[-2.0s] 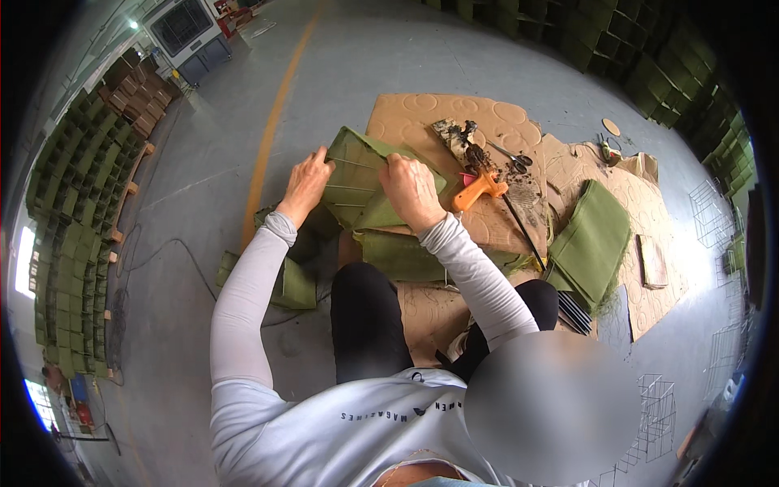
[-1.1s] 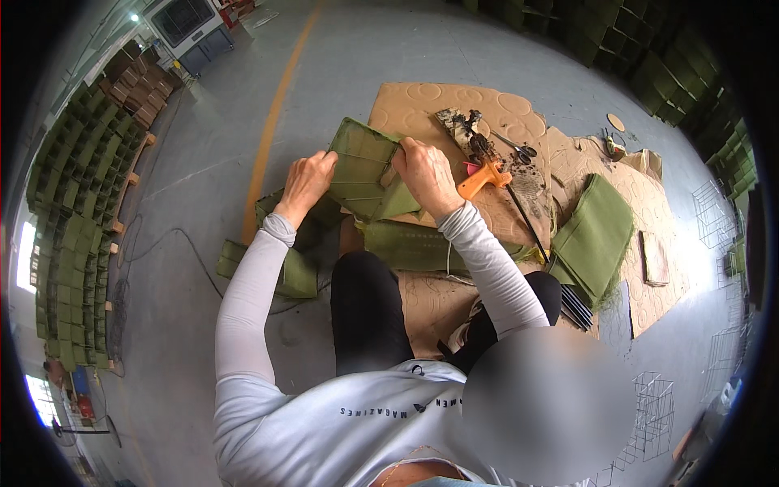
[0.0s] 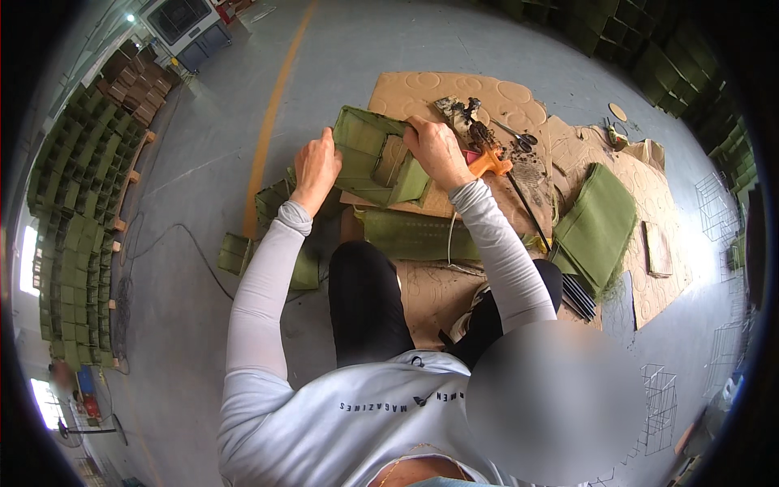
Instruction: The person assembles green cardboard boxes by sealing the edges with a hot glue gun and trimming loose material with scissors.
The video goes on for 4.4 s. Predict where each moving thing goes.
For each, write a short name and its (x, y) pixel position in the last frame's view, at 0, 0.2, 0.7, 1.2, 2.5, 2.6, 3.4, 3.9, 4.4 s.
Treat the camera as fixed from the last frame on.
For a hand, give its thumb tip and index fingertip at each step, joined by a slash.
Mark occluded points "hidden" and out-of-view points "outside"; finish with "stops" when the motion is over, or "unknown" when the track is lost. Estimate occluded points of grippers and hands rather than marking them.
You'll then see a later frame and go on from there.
green fabric box with wire frame: (379, 156) (379, 157) (380, 147) (385, 185) (393, 203) (395, 201) (397, 200) (398, 211) (402, 212)
black-handled scissors: (517, 136) (517, 136) (517, 136) (517, 136) (517, 136) (517, 136) (517, 135) (513, 235) (418, 299)
left hand: (335, 153)/(326, 128) (333, 153)/(323, 128) (336, 149)/(335, 146) (353, 217)/(342, 192) (388, 247)/(384, 245) (393, 250)/(392, 248) (403, 259)/(410, 248) (392, 249)/(391, 249) (397, 250)/(395, 247)
right hand: (409, 130)/(415, 134) (409, 129)/(414, 132) (411, 159)/(428, 143) (428, 193)/(435, 173) (431, 214)/(434, 193) (436, 214)/(435, 194) (524, 142)/(528, 139) (519, 254)/(505, 238) (423, 327)/(434, 321)

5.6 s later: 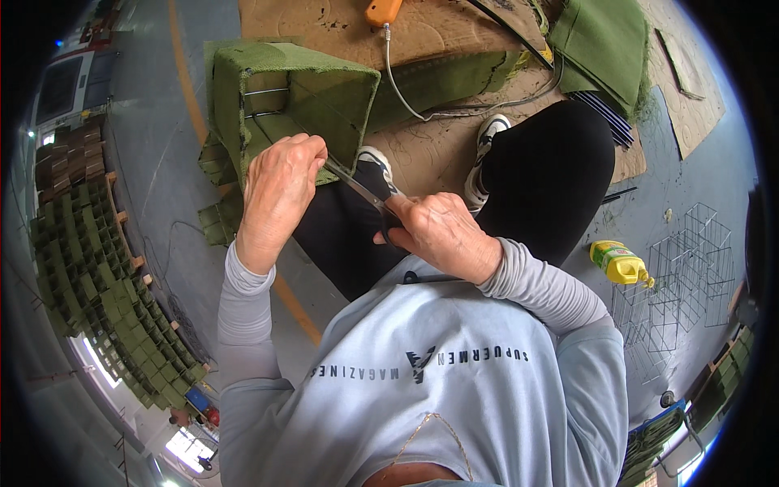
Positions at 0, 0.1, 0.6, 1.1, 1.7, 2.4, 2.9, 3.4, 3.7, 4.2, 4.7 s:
green fabric box with wire frame: (292, 110) (291, 108) (292, 109) (292, 109) (294, 97) (295, 87) (251, 72) (224, 26) outside outside (214, 7)
black-handled scissors: (371, 200) (372, 198) (362, 194) (362, 193) (440, 171) outside outside stops
left hand: (321, 157)/(314, 155) (322, 157)/(315, 155) (325, 159)/(320, 156) (325, 157)/(318, 155) (317, 127)/(320, 121) (342, 196)/(335, 183) (242, 148)/(241, 141) (108, 182)/(115, 151) unknown
right hand: (386, 238)/(405, 216) (381, 237)/(404, 213) (369, 229)/(394, 212) (368, 225)/(390, 214) (461, 201)/(455, 159) outside (284, 31)/(308, 21) outside outside (358, 7)/(345, 4) outside

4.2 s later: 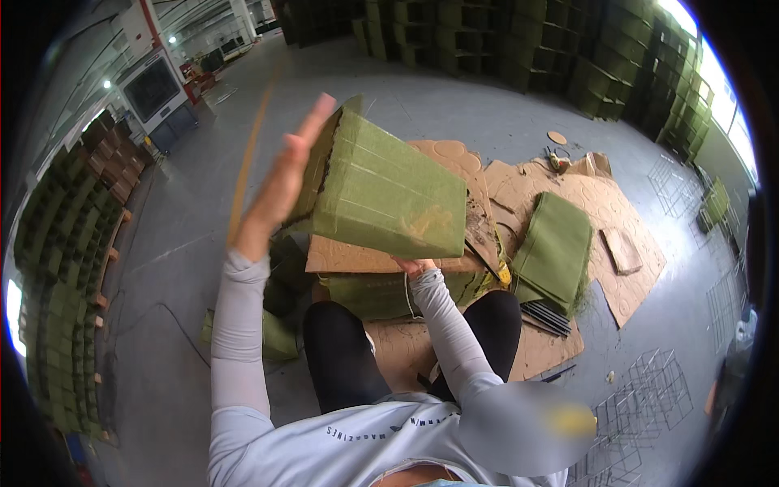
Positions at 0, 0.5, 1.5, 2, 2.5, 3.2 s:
green fabric box with wire frame: (387, 185) (366, 196) (411, 220) (344, 224) (329, 225) (267, 181)
left hand: (283, 140)/(317, 96) (274, 168)/(292, 150) (315, 317)/(309, 316) (319, 253)/(338, 255) (251, 327)/(243, 324) (248, 329)/(243, 330)
right hand: (406, 229)/(399, 223) (435, 211)/(427, 207) (441, 204)/(452, 209) (358, 192)/(372, 187) (332, 235)/(332, 223) (269, 153)/(270, 148)

